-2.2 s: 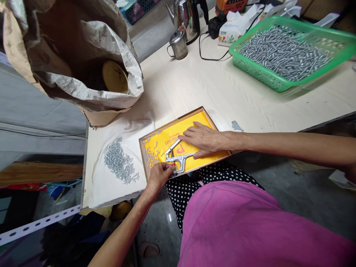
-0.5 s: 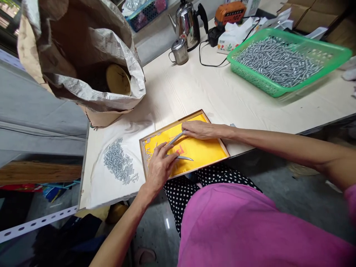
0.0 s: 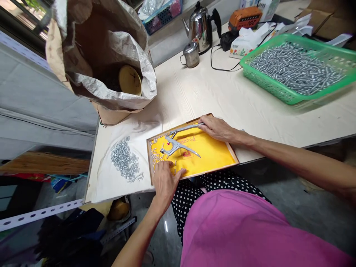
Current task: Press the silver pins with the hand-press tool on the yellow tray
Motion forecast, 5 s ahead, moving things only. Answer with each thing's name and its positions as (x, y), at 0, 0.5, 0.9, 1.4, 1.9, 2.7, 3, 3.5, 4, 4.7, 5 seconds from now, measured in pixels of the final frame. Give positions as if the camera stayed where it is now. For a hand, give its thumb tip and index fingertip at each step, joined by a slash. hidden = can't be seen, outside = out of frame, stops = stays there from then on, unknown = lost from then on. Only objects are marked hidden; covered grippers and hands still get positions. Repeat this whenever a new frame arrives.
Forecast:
silver hand-press pliers: (179, 144) (186, 150) (192, 157) (192, 156) (189, 155) (189, 154) (189, 154) (190, 156) (194, 154) (197, 152) (190, 153)
left hand: (181, 169)/(174, 165) (149, 158)/(150, 156) (134, 161)/(136, 161) (134, 159)/(137, 160) (187, 166)/(182, 167) (194, 166)/(184, 170) (195, 167)/(184, 171) (192, 167)/(184, 172) (196, 162)/(193, 146) (198, 154)/(194, 152) (199, 160)/(199, 162)
right hand: (199, 125)/(200, 127) (205, 130)/(206, 131) (201, 137)/(204, 138) (197, 161)/(199, 158) (199, 153)/(200, 155) (199, 153)/(199, 156) (200, 155)/(199, 156) (199, 159)/(191, 139) (200, 158)/(197, 146) (201, 151)/(201, 150) (198, 137)/(199, 138)

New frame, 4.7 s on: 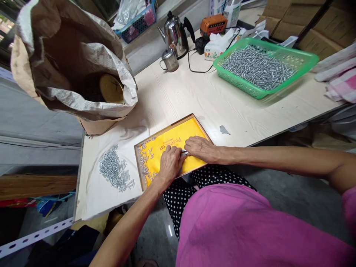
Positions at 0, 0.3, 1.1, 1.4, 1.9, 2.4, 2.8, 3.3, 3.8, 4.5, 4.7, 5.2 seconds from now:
silver hand-press pliers: (184, 153) (177, 155) (176, 160) (175, 160) (175, 160) (174, 160) (174, 160) (174, 161) (174, 161) (180, 151) (179, 151) (170, 155)
left hand: (184, 154)/(181, 153) (185, 161)/(186, 162) (123, 167)/(127, 168) (125, 164)/(128, 165) (167, 166)/(168, 170) (168, 168)/(168, 174) (168, 170)/(167, 177) (168, 171)/(167, 178) (167, 170)/(166, 174) (181, 153)/(179, 154) (181, 155)/(179, 150) (176, 161)/(178, 159)
right hand: (187, 151)/(188, 151) (183, 138)/(184, 139) (181, 137)/(182, 140) (181, 136)/(181, 139) (181, 136)/(180, 138) (180, 136)/(180, 138) (180, 136)/(180, 138) (190, 163)/(176, 143) (190, 160)/(177, 147) (183, 148)/(184, 150) (184, 153)/(181, 145) (175, 138)/(177, 140)

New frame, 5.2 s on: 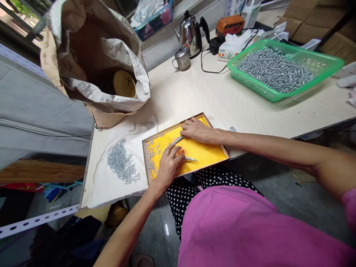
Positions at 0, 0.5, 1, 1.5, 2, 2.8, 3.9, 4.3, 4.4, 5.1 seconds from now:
silver hand-press pliers: (178, 151) (176, 144) (182, 154) (183, 156) (182, 153) (182, 153) (181, 152) (182, 154) stops
left hand: (184, 158)/(186, 156) (165, 158)/(164, 159) (131, 159)/(133, 157) (128, 155)/(131, 157) (168, 161)/(171, 161) (182, 161)/(177, 169) (182, 163)/(175, 168) (181, 165)/(174, 172) (183, 165)/(175, 172) (179, 163)/(176, 167)
right hand: (184, 135)/(186, 137) (195, 127)/(195, 129) (193, 135)/(195, 136) (188, 156)/(191, 152) (188, 151)/(191, 152) (190, 151)/(189, 152) (190, 151)/(190, 154) (191, 154)/(190, 154) (191, 157)/(187, 149) (193, 155)/(190, 144)

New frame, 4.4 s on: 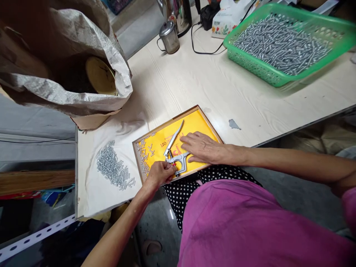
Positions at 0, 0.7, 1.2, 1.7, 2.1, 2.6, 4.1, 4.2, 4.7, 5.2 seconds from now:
silver hand-press pliers: (178, 154) (179, 156) (187, 150) (186, 152) (175, 154) (175, 156) (163, 153) (168, 150) (180, 151) (180, 150)
small silver pin: hidden hidden hidden hidden hidden hidden (150, 159) (154, 161) (176, 161) (177, 164)
left hand: (179, 167)/(172, 175) (175, 165)/(173, 169) (188, 155)/(186, 143) (187, 155)/(185, 146) (177, 161)/(179, 159) (117, 166)/(123, 164) (155, 163)/(150, 158) (157, 164)/(153, 160) (180, 161)/(176, 163) (182, 161)/(177, 167)
right hand: (188, 157)/(183, 148) (189, 154)/(186, 142) (191, 152)/(187, 145) (188, 153)/(185, 143) (182, 133)/(184, 136) (183, 135)/(184, 137) (176, 149)/(176, 152) (181, 145)/(182, 148) (194, 145)/(194, 149) (193, 145)/(192, 149)

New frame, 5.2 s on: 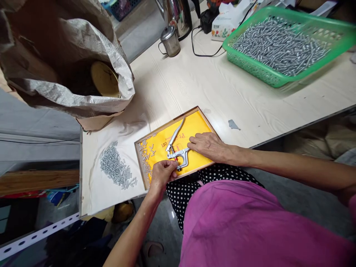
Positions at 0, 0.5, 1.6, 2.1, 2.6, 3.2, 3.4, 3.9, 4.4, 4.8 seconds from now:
silver hand-press pliers: (180, 151) (180, 151) (187, 147) (191, 147) (183, 151) (180, 154) (180, 153) (178, 153) (184, 150) (180, 153)
small silver pin: hidden hidden hidden hidden hidden hidden hidden (161, 162) (168, 163) (174, 165)
left hand: (182, 160)/(178, 167) (183, 161)/(178, 169) (191, 151)/(186, 136) (191, 149)/(191, 147) (194, 156)/(195, 156) (121, 165)/(123, 165) (121, 161)/(124, 162) (158, 164)/(160, 163) (162, 169)/(168, 168) (176, 165)/(172, 168)
right hand: (194, 146)/(193, 149) (194, 148)/(192, 149) (193, 150)/(189, 137) (193, 145)/(193, 144) (186, 131)/(187, 133) (186, 130)/(186, 134) (185, 131)/(186, 133) (187, 156)/(190, 154) (199, 146)/(199, 151) (195, 149)/(194, 153)

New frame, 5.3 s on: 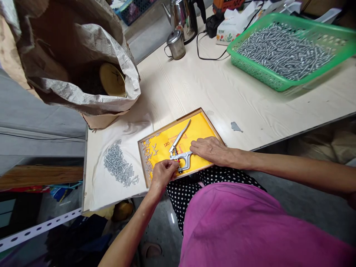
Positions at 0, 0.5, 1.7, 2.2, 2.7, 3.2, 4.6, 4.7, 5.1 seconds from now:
silver hand-press pliers: (182, 153) (183, 153) (183, 155) (185, 153) (191, 150) (184, 149) (177, 154) stops
left hand: (182, 161)/(177, 170) (184, 161)/(178, 169) (185, 165)/(179, 173) (186, 162)/(181, 154) (193, 153)/(190, 148) (188, 155)/(187, 150) (127, 166)/(132, 166) (128, 167)/(132, 168) (138, 162)/(140, 162)
right hand: (199, 151)/(195, 154) (200, 151)/(195, 154) (194, 155)/(186, 137) (194, 153)/(192, 141) (192, 152)/(192, 147) (192, 155)/(188, 144) (191, 147)/(191, 148) (192, 147)/(191, 148) (189, 147)/(187, 148)

